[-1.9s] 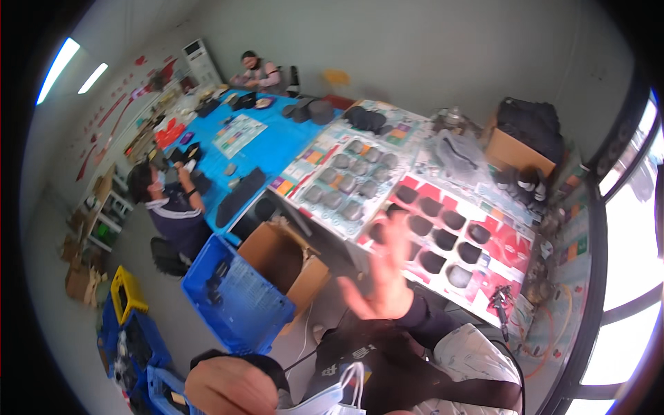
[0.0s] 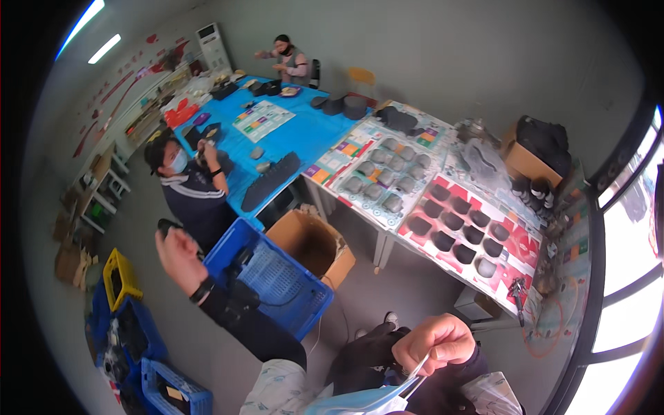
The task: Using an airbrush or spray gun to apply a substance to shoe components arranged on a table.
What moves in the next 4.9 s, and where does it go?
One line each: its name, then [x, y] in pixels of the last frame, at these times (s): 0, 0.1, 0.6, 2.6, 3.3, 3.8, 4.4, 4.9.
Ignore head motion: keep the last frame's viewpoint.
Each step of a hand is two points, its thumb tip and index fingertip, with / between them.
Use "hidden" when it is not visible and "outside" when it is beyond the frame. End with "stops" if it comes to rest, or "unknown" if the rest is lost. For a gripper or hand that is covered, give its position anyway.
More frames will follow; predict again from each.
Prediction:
black spray gun with orange hose: [517, 288] [517, 288] [517, 288] [517, 288] [515, 288] [508, 264] [502, 258] [507, 259]
left hand: [171, 227]/[164, 222] [171, 222]/[163, 216] [200, 219]/[164, 212] [539, 316]/[543, 314] [351, 319]/[348, 322] [361, 311]/[359, 314] [354, 326]/[354, 325] [359, 316]/[359, 317]
right hand: [437, 351]/[431, 366] [436, 358]/[428, 370] [451, 360]/[447, 371] unknown

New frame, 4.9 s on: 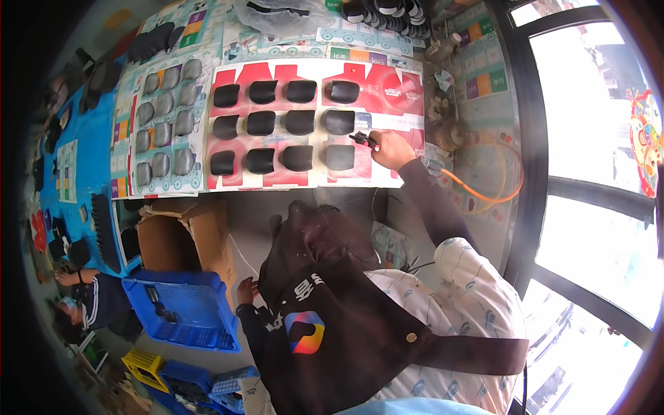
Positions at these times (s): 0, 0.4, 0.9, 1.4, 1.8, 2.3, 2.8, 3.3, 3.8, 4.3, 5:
black spray gun with orange hose: [364, 140] [370, 134] [357, 112] [351, 95] [356, 94] [363, 99] [358, 107] [353, 124] [364, 139] [370, 107] [366, 100]
left hand: [250, 276]/[252, 273] [256, 273]/[256, 270] [258, 273]/[258, 270] [259, 269]/[260, 267] [255, 267]/[258, 266] [256, 268]/[258, 268] [257, 270]/[258, 267] [257, 288]/[258, 286] [260, 294]/[263, 291] [268, 278]/[269, 276] [266, 280]/[269, 277]
right hand: [377, 144]/[375, 139] [380, 139]/[377, 135] [366, 112]/[365, 112] [358, 92]/[356, 92] [367, 93]/[367, 96] [374, 101]/[376, 105] [368, 104]/[365, 104] [363, 124]/[362, 124] [376, 136]/[375, 134] [375, 106]/[372, 101] [371, 103]/[367, 98]

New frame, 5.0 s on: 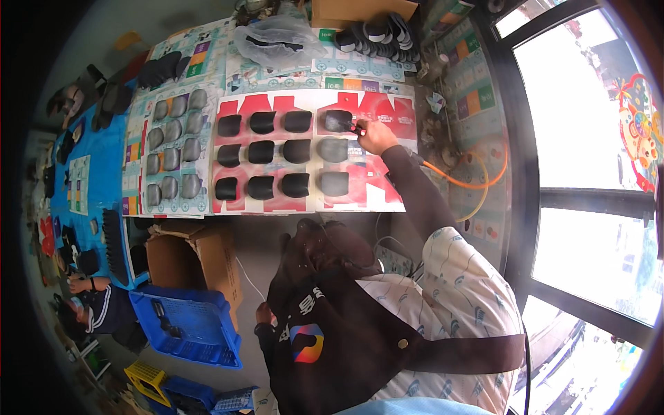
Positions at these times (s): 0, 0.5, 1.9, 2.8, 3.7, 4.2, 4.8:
black spray gun with orange hose: [356, 129] [363, 127] [345, 87] [360, 95] [343, 116] [356, 127] [310, 207]
left hand: [268, 300]/[272, 298] [267, 297]/[269, 292] [269, 295]/[269, 293] [268, 296]/[269, 294] [271, 296]/[272, 293] [256, 303]/[257, 300] [247, 303]/[251, 300]
right hand: [361, 130]/[358, 126] [370, 129]/[368, 126] [355, 92]/[357, 93] [370, 101]/[371, 103] [353, 112]/[351, 110] [362, 132]/[360, 124] [319, 210]/[315, 200]

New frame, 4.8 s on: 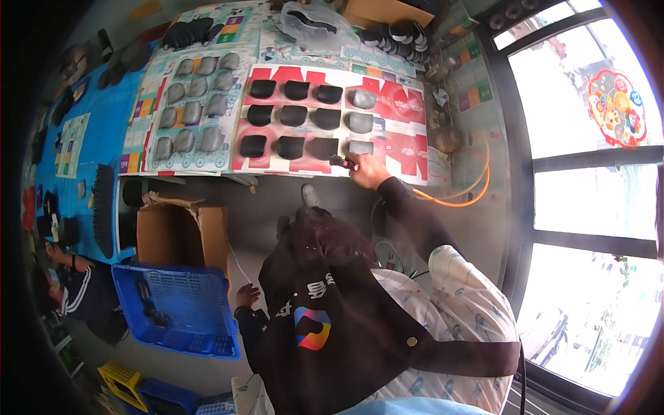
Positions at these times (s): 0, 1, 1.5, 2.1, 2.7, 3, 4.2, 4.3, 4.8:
black spray gun with orange hose: [344, 163] [348, 159] [351, 160] [342, 162] [332, 120] [335, 116] [348, 129] [349, 127] [345, 131]
left hand: [247, 282]/[252, 280] [254, 286]/[257, 284] [260, 288]/[262, 285] [264, 290]/[264, 285] [259, 290]/[258, 283] [249, 271]/[251, 271] [259, 268]/[258, 266] [258, 267]/[257, 265] [256, 277]/[256, 274]
right hand: [354, 166]/[349, 157] [357, 157]/[353, 152] [359, 161]/[357, 156] [354, 160]/[350, 156] [343, 121]/[342, 124] [344, 115]/[344, 121] [358, 132]/[359, 134] [358, 132]/[360, 134] [351, 136]/[352, 135]

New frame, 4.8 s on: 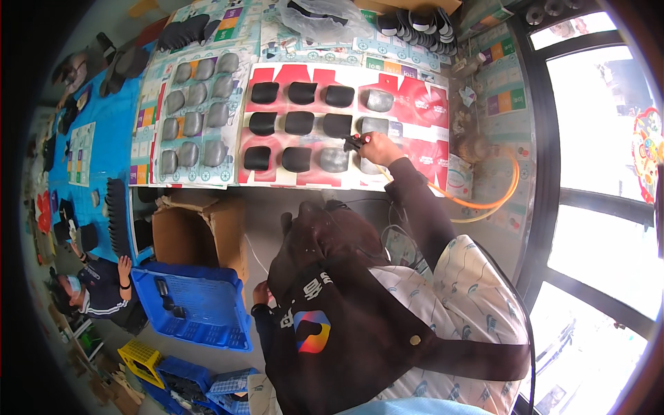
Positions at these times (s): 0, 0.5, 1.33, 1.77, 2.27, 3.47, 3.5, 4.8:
black spray gun with orange hose: [355, 143] [344, 159] [308, 182] [310, 177] [321, 175] [303, 156] [302, 151] [313, 130]
left hand: [268, 279]/[268, 275] [266, 282]/[267, 278] [276, 305]/[275, 296] [266, 294]/[271, 287] [277, 300]/[278, 295] [278, 304]/[278, 299] [279, 305]/[278, 300] [256, 286]/[259, 284]
right hand: [361, 150]/[363, 148] [351, 166]/[351, 158] [318, 183]/[315, 174] [318, 180]/[315, 173] [330, 178]/[328, 172] [315, 155]/[312, 150] [313, 152]/[311, 148] [322, 133]/[326, 138]

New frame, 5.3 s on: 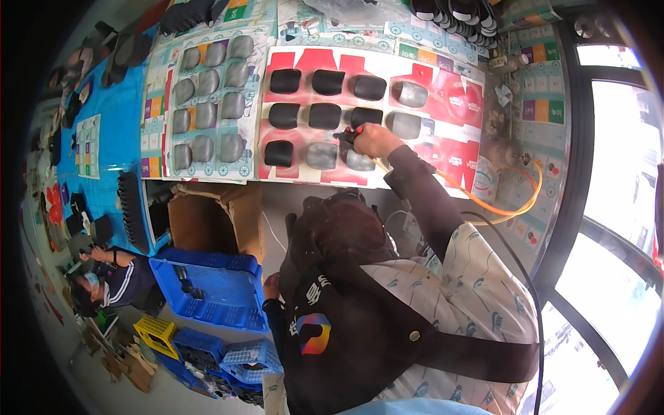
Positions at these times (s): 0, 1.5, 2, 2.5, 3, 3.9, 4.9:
black spray gun with orange hose: [348, 138] [380, 144] [377, 141] [382, 142] [391, 138] [381, 89] [394, 93]
right hand: [359, 140]/[362, 144] [390, 155]/[393, 147] [391, 146]/[388, 141] [397, 143]/[393, 138] [403, 135]/[401, 133] [391, 98]/[395, 101] [406, 102]/[409, 103]

